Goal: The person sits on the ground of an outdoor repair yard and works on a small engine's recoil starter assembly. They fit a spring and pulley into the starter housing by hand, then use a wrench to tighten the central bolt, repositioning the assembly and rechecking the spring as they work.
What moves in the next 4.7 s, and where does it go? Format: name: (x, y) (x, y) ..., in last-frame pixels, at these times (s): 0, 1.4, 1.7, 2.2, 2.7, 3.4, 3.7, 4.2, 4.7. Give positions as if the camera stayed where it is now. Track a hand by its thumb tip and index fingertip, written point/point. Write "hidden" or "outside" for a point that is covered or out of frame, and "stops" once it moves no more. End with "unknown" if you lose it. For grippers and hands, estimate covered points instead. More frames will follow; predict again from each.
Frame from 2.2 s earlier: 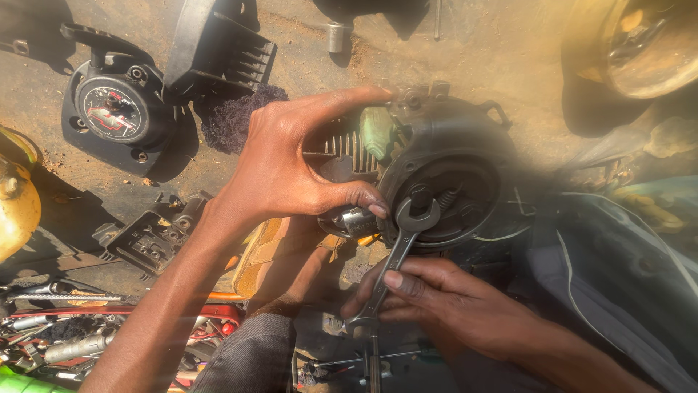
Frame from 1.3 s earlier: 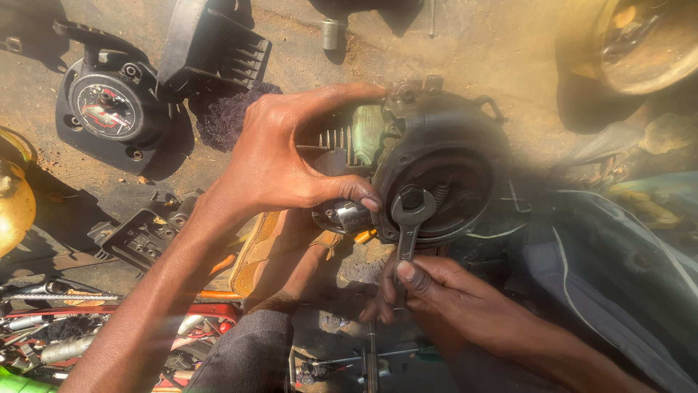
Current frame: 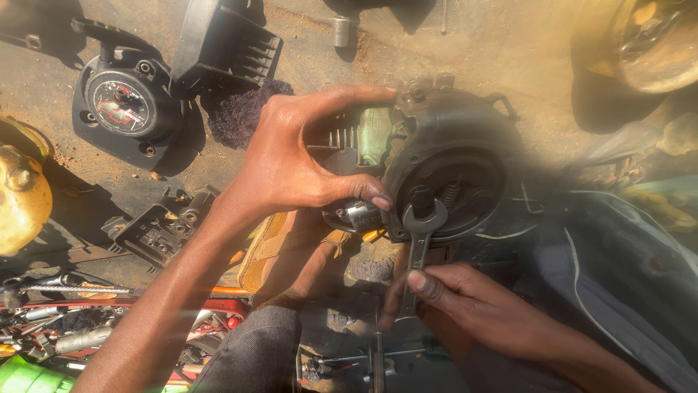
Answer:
steel open-ended wrench: (414, 270) (499, 208) (482, 245) (534, 217) (531, 174) (508, 185) (503, 192) (511, 195) (507, 197)
left hand: (388, 206)/(387, 97) (387, 204)/(386, 95) (388, 205)/(386, 96) (392, 202)/(390, 89) (391, 203)/(389, 88) (388, 204)/(386, 91) (388, 208)/(386, 90) (388, 195)/(395, 81) (389, 191)/(396, 81)
right hand: (414, 277)/(389, 317) (514, 218)/(515, 198) (470, 253)/(474, 257) (550, 230)/(548, 226) (537, 179)/(540, 164) (518, 190)/(530, 186) (518, 191)/(525, 190) (515, 191)/(522, 185) (512, 192)/(516, 200)

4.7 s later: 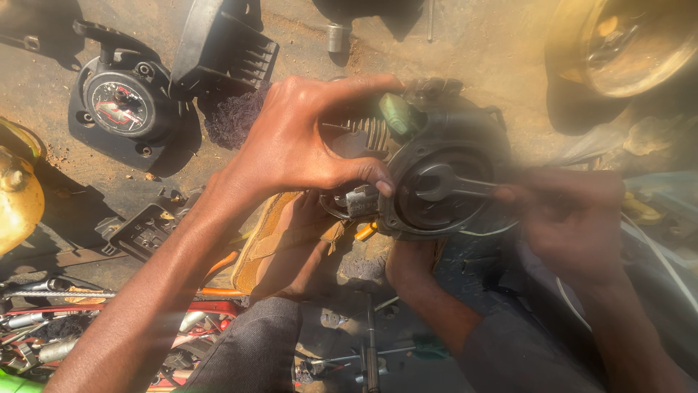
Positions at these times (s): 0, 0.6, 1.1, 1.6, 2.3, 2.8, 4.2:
steel open-ended wrench: (494, 191) (479, 198) (542, 210) (534, 191) (551, 197) (551, 199) (561, 162)
left hand: (387, 185)/(392, 82) (380, 194)/(388, 92) (385, 194)/(385, 93) (386, 194)/(386, 90) (386, 189)/(389, 87) (389, 186)/(389, 84) (400, 145)/(392, 92)
right hand: (499, 186)/(503, 194) (490, 198)/(500, 193) (543, 213)/(558, 206) (532, 206)/(546, 193) (504, 214)/(555, 188) (500, 211)/(537, 182) (551, 160)/(561, 173)

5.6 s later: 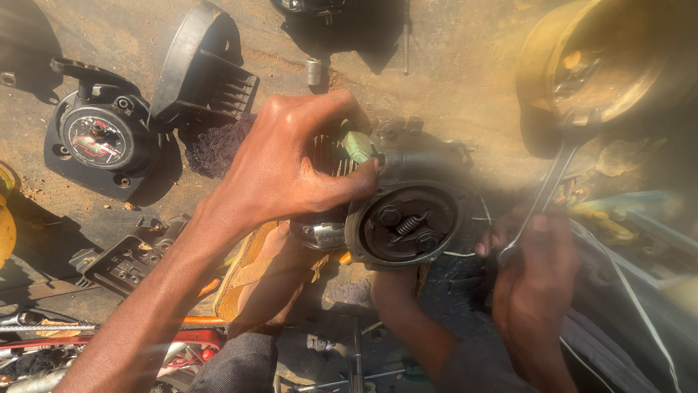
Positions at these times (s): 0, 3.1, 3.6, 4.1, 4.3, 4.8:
small engine with round clutch housing: (387, 200) hidden hidden hidden (385, 182) (386, 207)
steel open-ended wrench: (542, 194) hidden hidden hidden (488, 110) (510, 251)

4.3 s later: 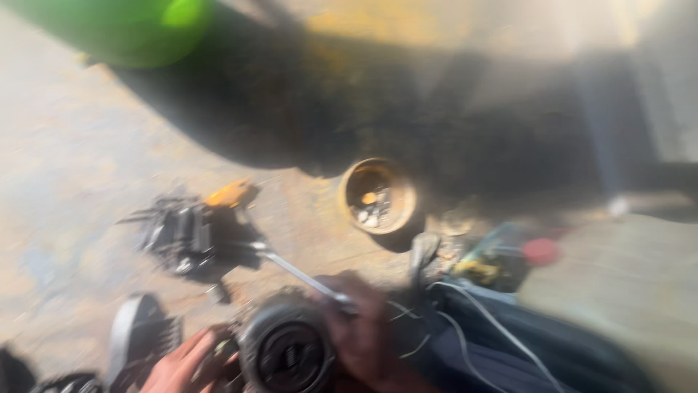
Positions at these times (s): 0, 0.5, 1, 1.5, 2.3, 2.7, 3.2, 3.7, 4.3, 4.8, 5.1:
small engine with round clutch housing: (273, 347) (272, 367) (275, 361) (269, 361) (273, 358) (273, 356) (267, 359) (264, 358) (258, 360) (269, 359) (273, 353)
steel open-ended wrench: (300, 275) (379, 344) (356, 363) (297, 375) (271, 382) (245, 384) (266, 390) (306, 380) (339, 354) (309, 326) (314, 317)
left hand: (260, 343)/(265, 304) (234, 372)/(230, 349) (238, 363)/(229, 344) (238, 359)/(223, 341) (239, 357)/(225, 341) (239, 357)/(227, 342) (239, 360)/(228, 345) (241, 356)/(228, 341) (236, 358)/(225, 341) outside/(228, 344) outside/(228, 352)
right hand: (317, 296)/(311, 291) (398, 342)/(400, 328) (383, 376)/(374, 360) (307, 388)/(308, 381) outside outside outside outside outside (273, 328)/(279, 296) (279, 317)/(285, 291)

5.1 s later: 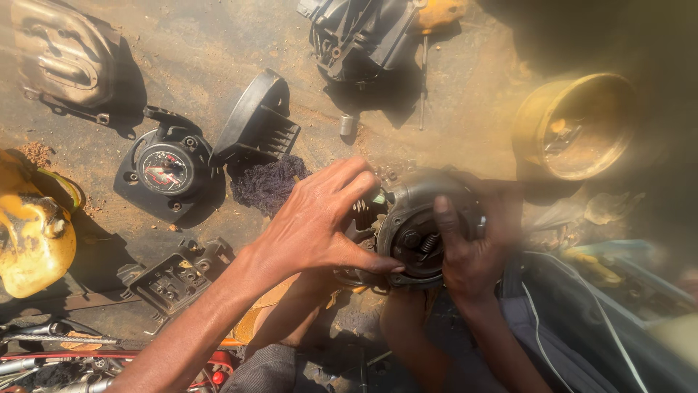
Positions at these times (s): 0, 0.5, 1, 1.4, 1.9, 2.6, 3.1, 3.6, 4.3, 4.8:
small engine with round clutch housing: (414, 229) (413, 230) (410, 231) (412, 232) (401, 233) (400, 237) (399, 236) (399, 237) (400, 237) (406, 233)
steel open-ended wrench: (482, 224) (483, 226) (483, 221) (486, 219) (482, 215) (478, 215) (478, 214) (477, 216) (534, 263) (542, 282)
left hand: (396, 268)/(366, 197) (396, 263)/(375, 184) (382, 274)/(380, 191) (340, 294)/(376, 199) (342, 304)/(371, 201) (349, 314)/(365, 213) (326, 248)/(350, 225) (337, 258)/(355, 229) (338, 263)/(354, 226) (385, 306)/(427, 226)
right hand: (440, 198)/(458, 174) (437, 195)/(455, 173) (435, 194)/(452, 174) (437, 195)/(458, 176) (431, 193)/(449, 176) (419, 198)/(440, 179) (419, 198)/(442, 179) (419, 201)/(442, 179) (410, 288)/(460, 230) (403, 287)/(461, 245)

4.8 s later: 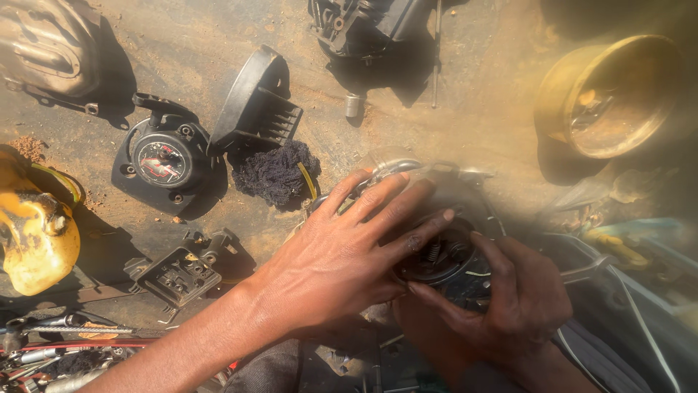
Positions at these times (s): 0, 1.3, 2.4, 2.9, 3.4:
small engine with round clutch housing: (420, 224) (420, 232) (423, 227) (426, 225) (436, 232)
steel open-ended wrench: (573, 276) (506, 254) (574, 284) (577, 299) (539, 307)
left hand: (399, 301)/(444, 216) (404, 285)/(450, 225) (407, 294)/(441, 223) (412, 299)/(438, 223) (417, 300)/(438, 222)
right hand: (417, 280)/(481, 236) (433, 284)/(476, 236) (424, 261)/(421, 243) (682, 345)/(662, 316) (546, 329)/(549, 311)

